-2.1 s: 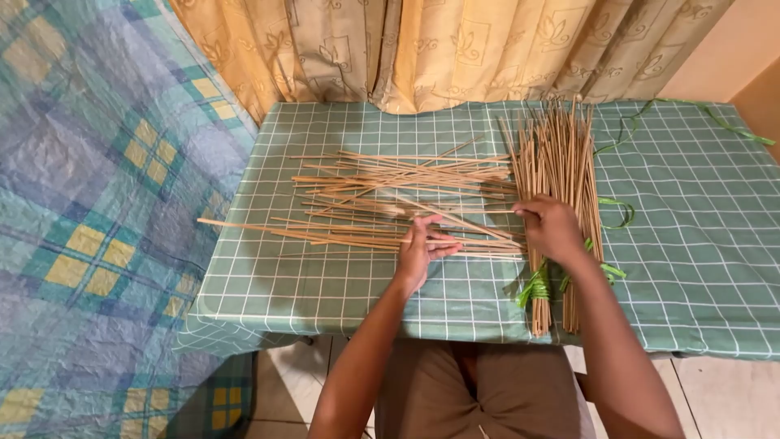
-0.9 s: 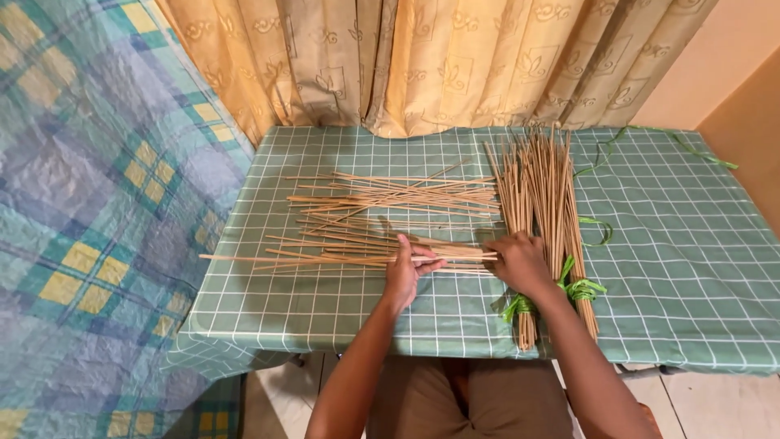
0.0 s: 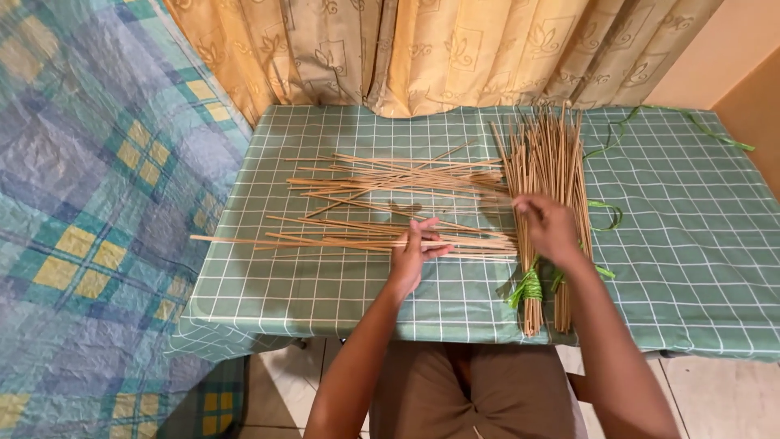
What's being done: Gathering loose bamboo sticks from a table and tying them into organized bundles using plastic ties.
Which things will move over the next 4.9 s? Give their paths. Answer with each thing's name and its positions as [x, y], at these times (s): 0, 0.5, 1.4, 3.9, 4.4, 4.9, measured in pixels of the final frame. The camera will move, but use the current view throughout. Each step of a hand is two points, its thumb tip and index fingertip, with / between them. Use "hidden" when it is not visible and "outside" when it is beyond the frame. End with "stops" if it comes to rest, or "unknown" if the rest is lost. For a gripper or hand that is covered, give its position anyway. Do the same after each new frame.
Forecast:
bunch of thin bamboo sticks: [363, 245] [363, 249] [360, 273] [348, 266] [348, 263] [344, 259]
left hand: [409, 221]/[435, 219] [407, 222]/[431, 239] [411, 238]/[436, 253] [394, 235]/[422, 249] stops
right hand: [521, 208]/[513, 204] [500, 243]/[484, 240] [519, 263]/[519, 240] outside [497, 232]/[488, 223] [486, 236]/[485, 235]

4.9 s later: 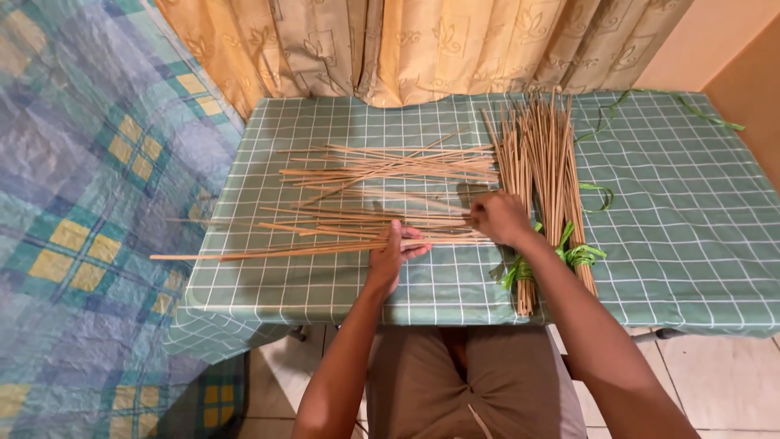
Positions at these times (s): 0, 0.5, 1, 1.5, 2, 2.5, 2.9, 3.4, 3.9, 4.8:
bunch of thin bamboo sticks: [335, 248] [330, 243] [336, 251] [330, 264] [342, 265] [323, 264] [275, 268] [253, 274] [242, 277] [277, 260]
left hand: [390, 221]/[416, 232] [384, 217]/[404, 211] [390, 225]/[407, 228] [379, 231]/[396, 237] [378, 234]/[395, 241] [368, 227]/[389, 230] [325, 214]/[341, 214] [276, 219]/[302, 215] [262, 223]/[291, 218] [329, 217]/[358, 229]
right hand: [476, 221]/[475, 221] [487, 204]/[474, 203] [467, 234]/[456, 234] [465, 223]/[451, 214] [503, 199]/[494, 186] [499, 220]/[488, 209] [492, 234]/[480, 227] [470, 240]/[466, 227] [472, 236]/[467, 230] [472, 233]/[468, 234]

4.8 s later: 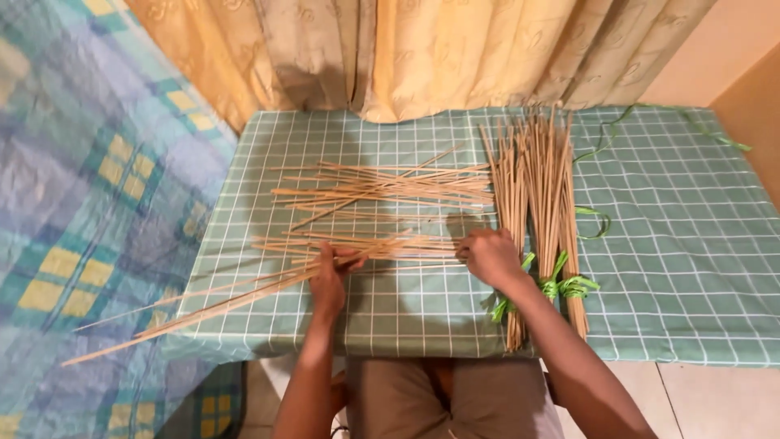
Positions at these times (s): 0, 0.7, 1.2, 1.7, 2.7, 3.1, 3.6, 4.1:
bunch of thin bamboo sticks: [268, 289] [260, 295] [255, 299] [258, 297] [257, 292] [262, 287] [261, 288] [271, 283]
left hand: [320, 244]/[351, 254] [298, 247]/[334, 252] [297, 248]/[334, 251] [298, 248]/[335, 252] [300, 247]/[338, 251] [305, 245]/[343, 252] [308, 245]/[344, 253] [318, 245]/[349, 240]
right hand: [466, 257]/[462, 258] [465, 253]/[465, 256] [464, 252]/[464, 254] [461, 244]/[460, 243] [465, 239]/[460, 236] [490, 234]/[479, 225] [480, 234]/[471, 233] [458, 255]/[441, 249]

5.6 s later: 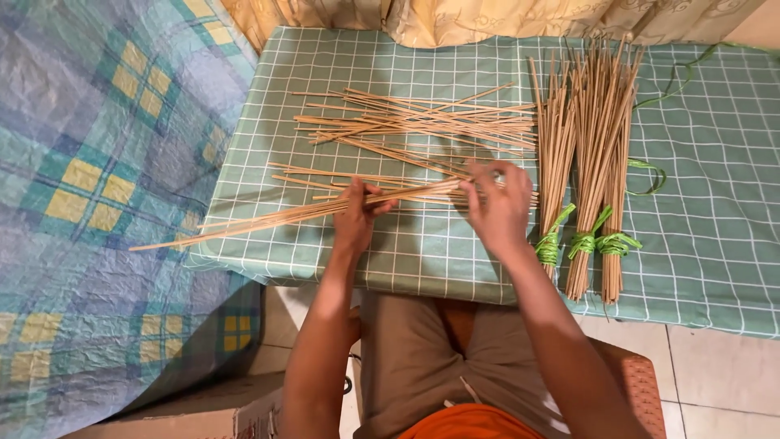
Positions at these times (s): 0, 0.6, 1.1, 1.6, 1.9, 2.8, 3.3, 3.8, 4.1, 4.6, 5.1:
right hand: [468, 182]/[469, 168] [485, 210]/[479, 188] [479, 210]/[473, 185] [472, 214]/[468, 181] [471, 217]/[468, 186] [469, 214]/[471, 183] [466, 215]/[470, 182] [465, 214]/[467, 174] [466, 218]/[469, 180] [471, 225]/[473, 184] [470, 232]/[472, 189]

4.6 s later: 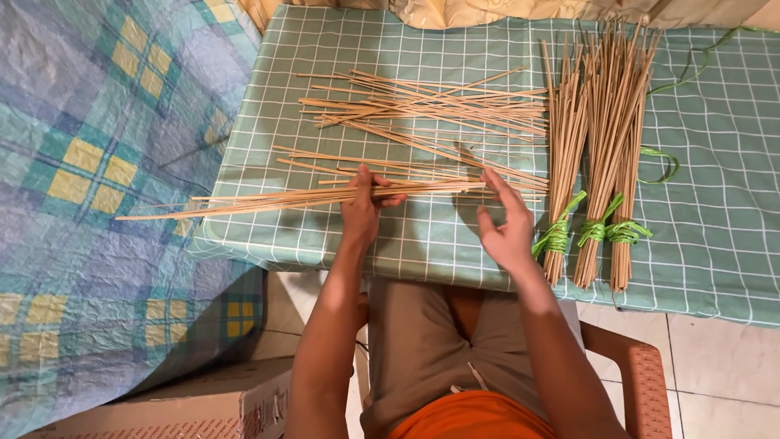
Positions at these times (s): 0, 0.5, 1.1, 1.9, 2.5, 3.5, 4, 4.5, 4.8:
right hand: [481, 212]/[485, 170] [480, 220]/[484, 175] [477, 215]/[479, 172] [476, 221]/[477, 177] [474, 221]/[475, 177] [481, 230]/[483, 185] [486, 237]/[487, 189] stops

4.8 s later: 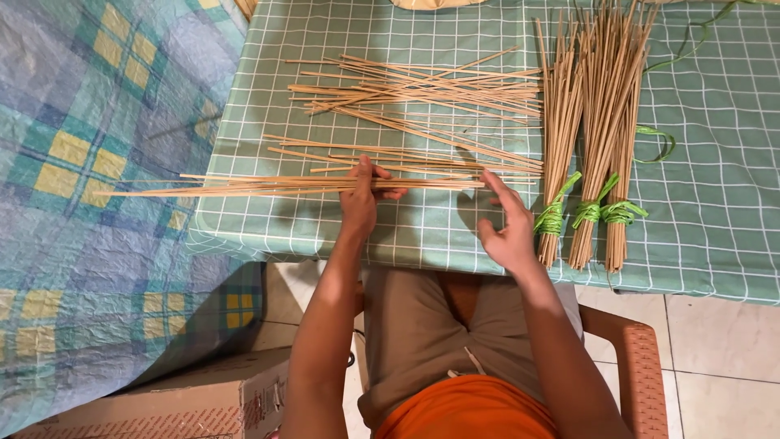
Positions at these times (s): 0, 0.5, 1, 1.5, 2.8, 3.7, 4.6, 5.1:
bunch of thin bamboo sticks: [306, 185] [302, 185] [313, 193] [346, 214] [355, 214] [356, 207] [335, 196] [313, 196]
few loose bamboo sticks: [428, 137] [428, 137] [428, 137] [428, 137] [428, 137] [428, 137] [429, 136] [407, 148]
left hand: [358, 158]/[385, 177] [354, 159]/[381, 177] [371, 160]/[396, 177] [423, 177]/[440, 190] [432, 193]/[453, 192] [419, 175]/[447, 193] [395, 178]/[397, 151] [381, 179]/[389, 161]
right hand: [485, 223]/[485, 175] [481, 224]/[479, 173] [472, 196]/[482, 158] [501, 167]/[487, 164] [522, 183]/[504, 196] [525, 183]/[505, 194] [505, 171]/[499, 147] [507, 150]/[501, 148]

